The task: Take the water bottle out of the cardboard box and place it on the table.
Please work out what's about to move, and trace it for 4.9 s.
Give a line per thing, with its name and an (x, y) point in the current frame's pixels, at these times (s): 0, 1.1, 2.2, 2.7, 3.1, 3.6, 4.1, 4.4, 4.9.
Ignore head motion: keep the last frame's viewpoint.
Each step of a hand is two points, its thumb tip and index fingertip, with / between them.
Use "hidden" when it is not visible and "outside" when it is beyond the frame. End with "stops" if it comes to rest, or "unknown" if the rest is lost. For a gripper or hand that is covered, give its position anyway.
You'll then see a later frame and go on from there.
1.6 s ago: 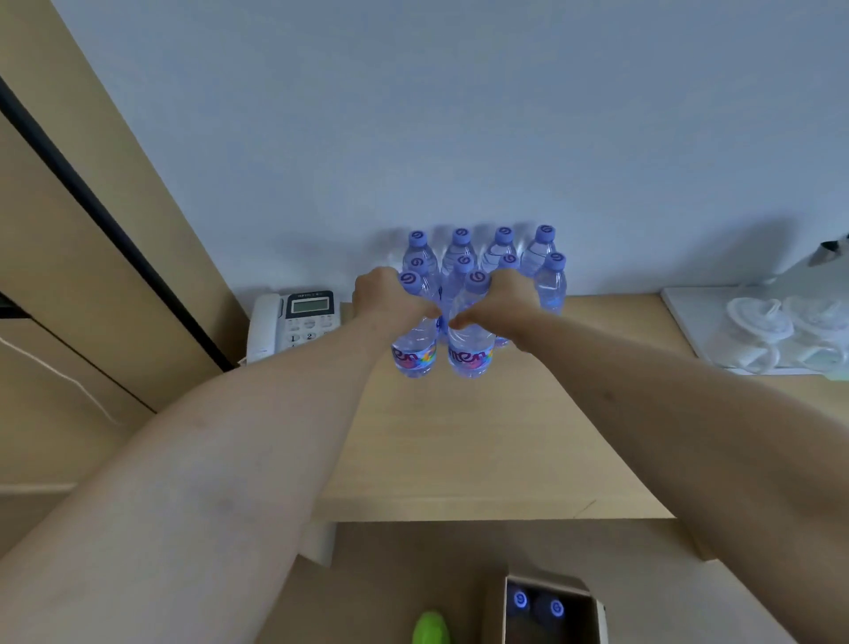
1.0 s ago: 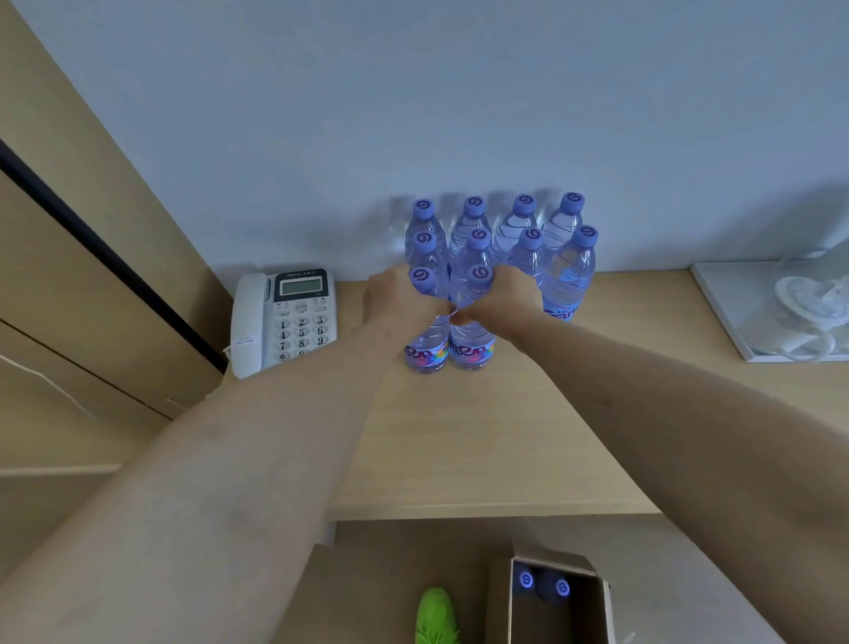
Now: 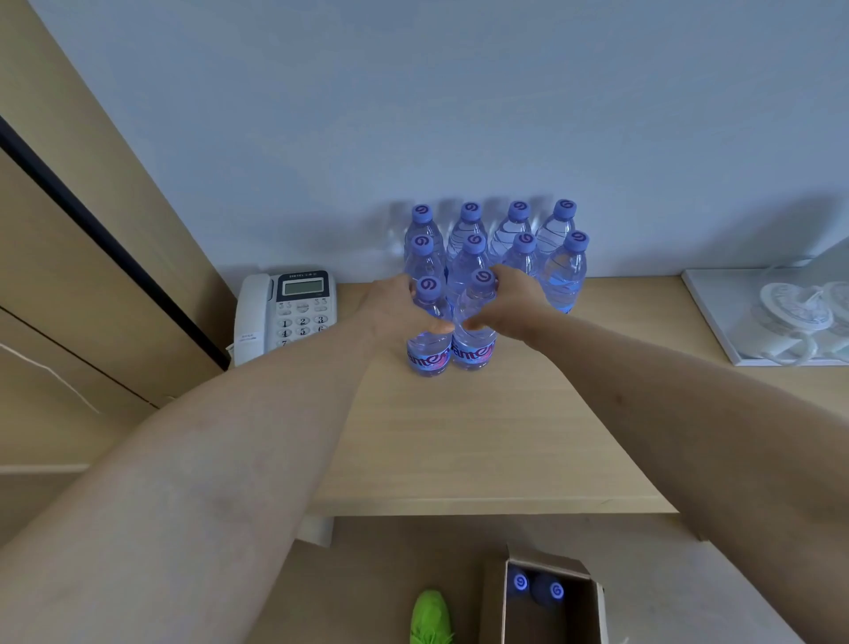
clear water bottle with blue cap: (475, 324) (473, 324) (458, 310) stops
left hand: (451, 323)/(425, 300) (445, 312)/(430, 297) (458, 318)/(433, 277) (624, 476)/(577, 401) (678, 600)/(645, 533) outside/(560, 599) (549, 621)/(524, 593) (534, 593)/(508, 573) (534, 591)/(517, 581)
right hand: (465, 323)/(480, 292) (470, 313)/(493, 302) (507, 333)/(522, 289) (639, 487)/(651, 412) (713, 637)/(716, 559) outside/(622, 622) (557, 627)/(576, 603) (542, 598)/(559, 588) (537, 598)/(554, 587)

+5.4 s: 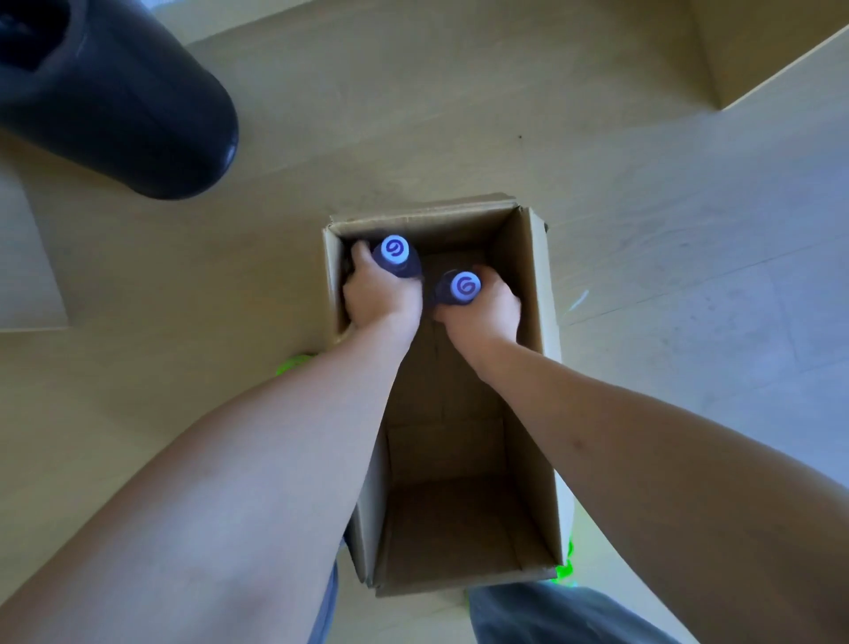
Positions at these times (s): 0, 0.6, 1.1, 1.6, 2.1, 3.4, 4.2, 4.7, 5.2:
clear water bottle with blue cap: (458, 291) (479, 288) hidden hidden hidden hidden hidden hidden hidden
left hand: (419, 270)/(377, 250) (434, 264)/(376, 233) unknown
right hand: (434, 304)/(462, 276) (451, 310)/(482, 280) unknown

